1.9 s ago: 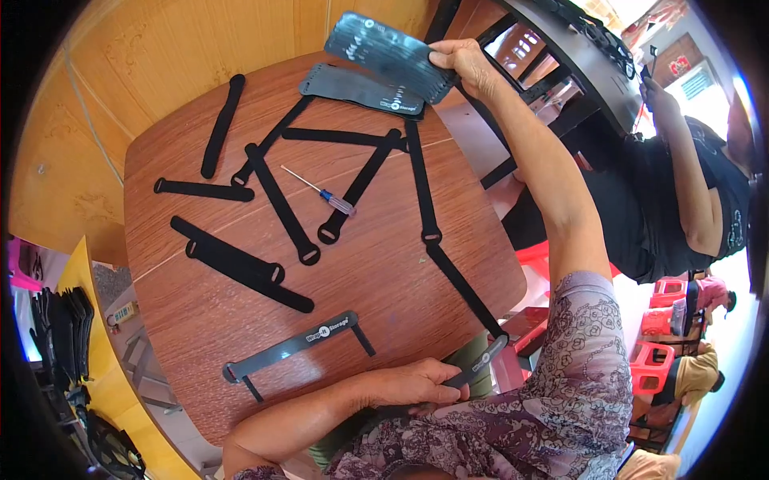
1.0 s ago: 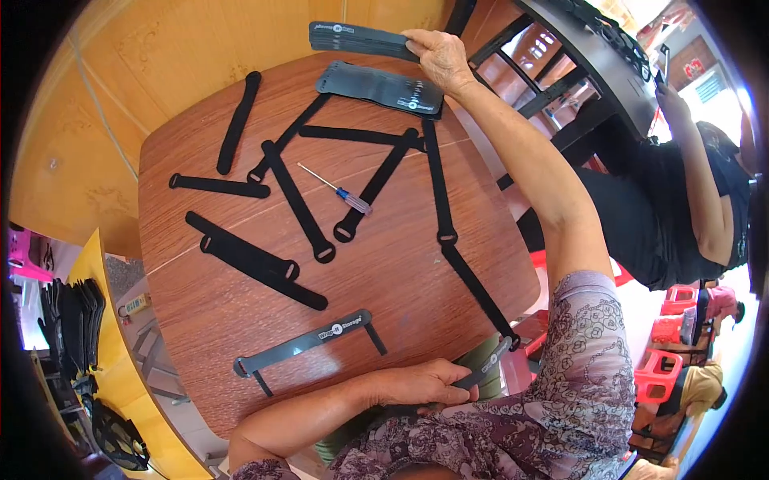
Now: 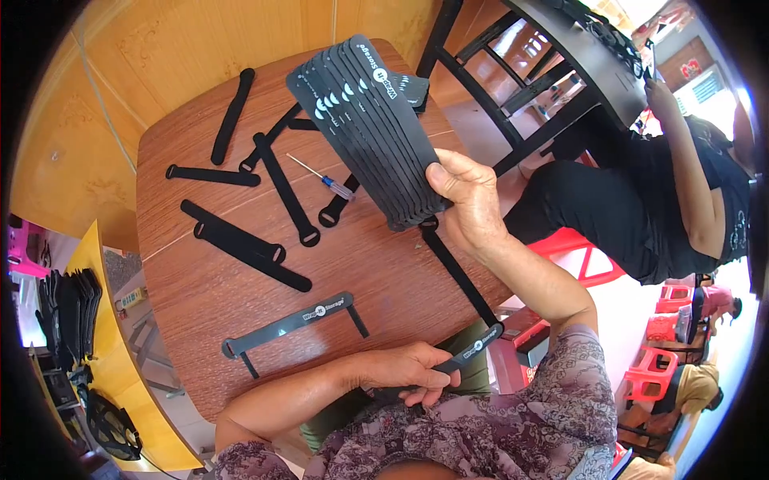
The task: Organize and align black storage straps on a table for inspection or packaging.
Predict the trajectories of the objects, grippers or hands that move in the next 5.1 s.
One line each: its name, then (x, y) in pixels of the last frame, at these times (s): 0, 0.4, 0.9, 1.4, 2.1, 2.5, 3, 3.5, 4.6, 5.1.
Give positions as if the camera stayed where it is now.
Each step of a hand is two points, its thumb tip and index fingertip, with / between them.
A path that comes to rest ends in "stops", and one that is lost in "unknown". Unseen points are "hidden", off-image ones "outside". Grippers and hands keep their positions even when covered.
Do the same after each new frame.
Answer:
fanned bundle of gray straps: (370, 130) (373, 128) (377, 128) (377, 125) (384, 51) (412, 63) (405, 71) (414, 43) (372, 68) (322, 66)
right hand: (426, 168)/(414, 152) (423, 161)/(411, 146) (425, 157)/(412, 143) (424, 156)/(412, 140) (432, 72)/(430, 60) (445, 66)/(437, 48) (444, 86)/(443, 56) (512, 31)/(446, 36) (342, 50)/(337, 43) (326, 63)/(325, 54)

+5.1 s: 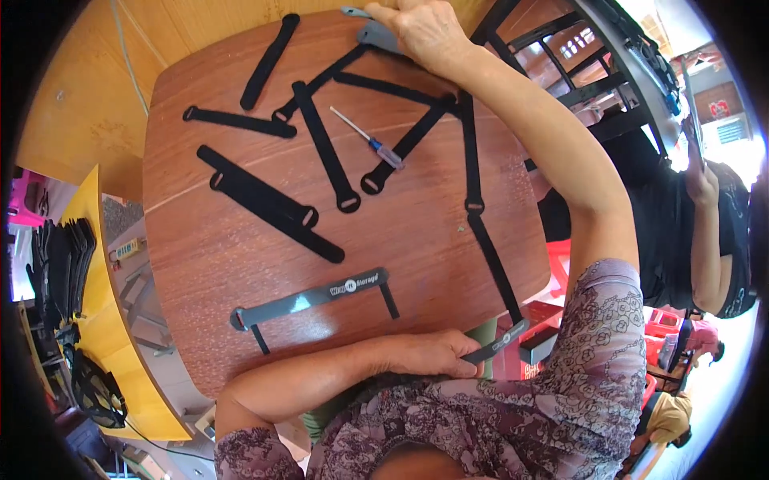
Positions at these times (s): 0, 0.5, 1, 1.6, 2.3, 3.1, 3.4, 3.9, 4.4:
fanned bundle of gray straps: (382, 23) (414, 40) (421, 39) (398, 44) (437, 60) stops
fanned bundle of gray straps: hidden hidden hidden (563, 215) (563, 215) (534, 191) (558, 179) (493, 66) (429, 36)
right hand: (386, 22)/(386, 12) (426, 41)/(402, 22) (398, 9)/outside (382, 31)/(383, 27) (527, 166)/(542, 142) (553, 183)/(554, 178) (575, 186)/(574, 176) (519, 64)/(512, 54) (455, 28)/(449, 17)

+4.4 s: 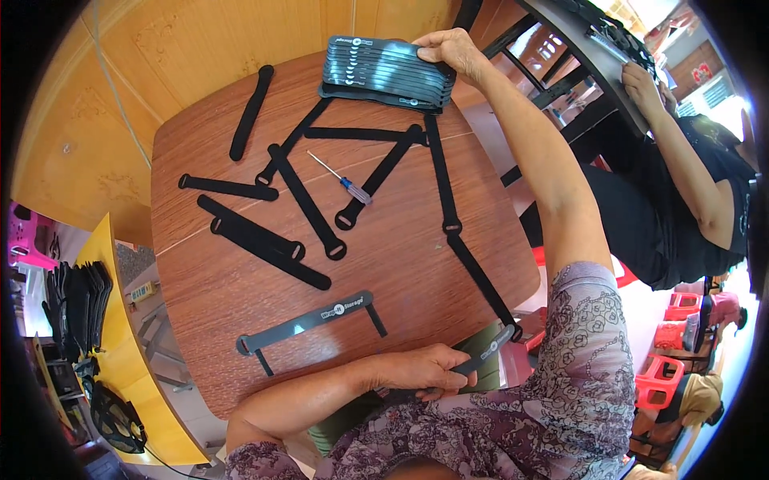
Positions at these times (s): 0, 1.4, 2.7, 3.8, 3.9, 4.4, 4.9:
fanned bundle of gray straps: (388, 68) (390, 71) (479, 145) (395, 70) (391, 71) (390, 75) (388, 77)
single gray strap with white logo: (463, 368) (463, 368) (324, 235) (306, 55) (301, 59) (305, 61) (307, 65)
left hand: (466, 384)/(470, 385) (467, 383)/(471, 386) (388, 244)/(363, 228) (324, 68)/(318, 63) (319, 68)/(315, 62) (317, 75)/(316, 68) (319, 76)/(318, 70)
right hand: (417, 54)/(410, 44) (422, 49)/(414, 44) (435, 172)/(438, 157) (449, 88)/(449, 83) (446, 90)/(445, 84) (444, 93)/(445, 88) (444, 95)/(445, 89)

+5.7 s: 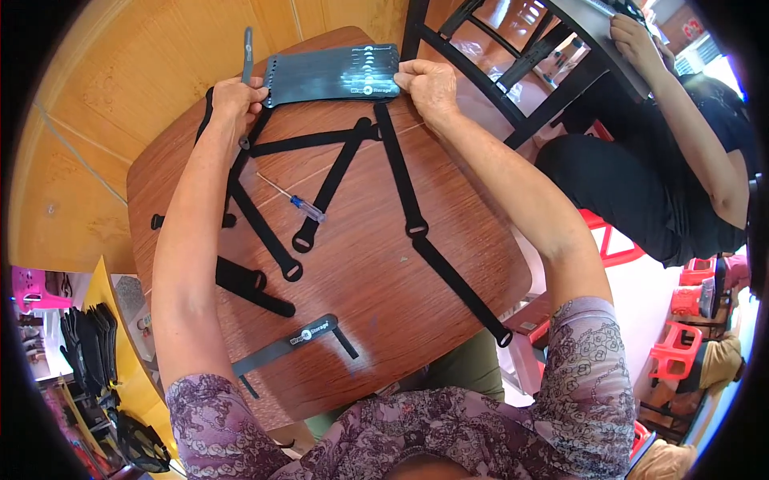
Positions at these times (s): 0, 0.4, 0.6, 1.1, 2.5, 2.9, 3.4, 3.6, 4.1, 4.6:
single gray strap with white logo: (246, 80) (248, 79) (249, 81) (234, 78) (324, 409) (307, 403) (278, 378) (276, 373) (274, 359) (278, 356)
left hand: (263, 89)/(261, 82) (261, 91)/(260, 83) (263, 90)/(261, 83) (254, 84)/(252, 83) (282, 436)/(284, 427) (261, 424)/(263, 417) (234, 395)/(234, 390) (226, 390)/(230, 386) (228, 376)/(231, 369) (231, 373)/(236, 369)
right hand: (395, 78)/(399, 70) (395, 77)/(398, 69) (404, 73)/(401, 60) (406, 67)/(392, 58) (378, 384)/(368, 376) (361, 376)/(354, 368) (347, 350)/(341, 339) (346, 340)/(340, 330) (338, 329)/(336, 323) (335, 328)/(333, 324)

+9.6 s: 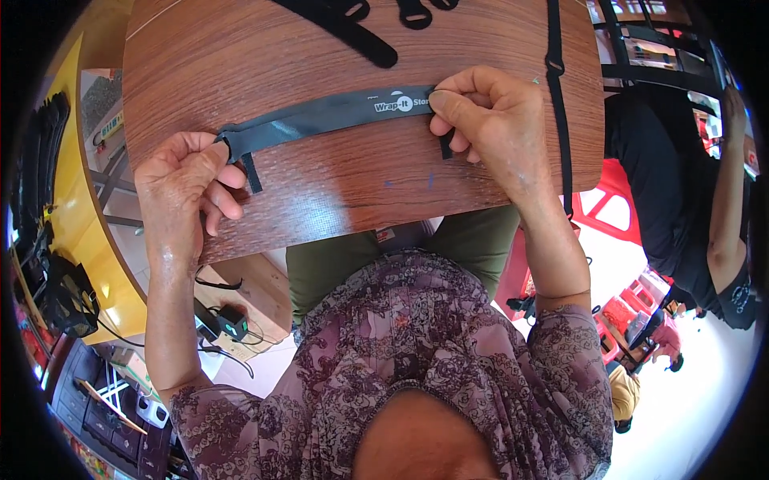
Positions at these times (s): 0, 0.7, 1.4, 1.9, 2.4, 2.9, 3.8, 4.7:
single gray strap with white logo: (327, 114) (325, 119) (331, 110) (339, 114) (381, 105) (342, 114) (347, 116) (375, 119)
left hand: (219, 141)/(222, 148) (224, 140)/(219, 142) (211, 129)/(214, 140) (215, 161)/(216, 135) (387, 98)/(398, 84) (427, 78)/(415, 55) stops
right hand: (443, 98)/(442, 104) (440, 94)/(451, 90) (467, 89)/(462, 97) (461, 95)/(467, 98) (442, 102)/(454, 108) (446, 104)/(453, 105) (440, 116)/(450, 117) (424, 134)/(435, 136)

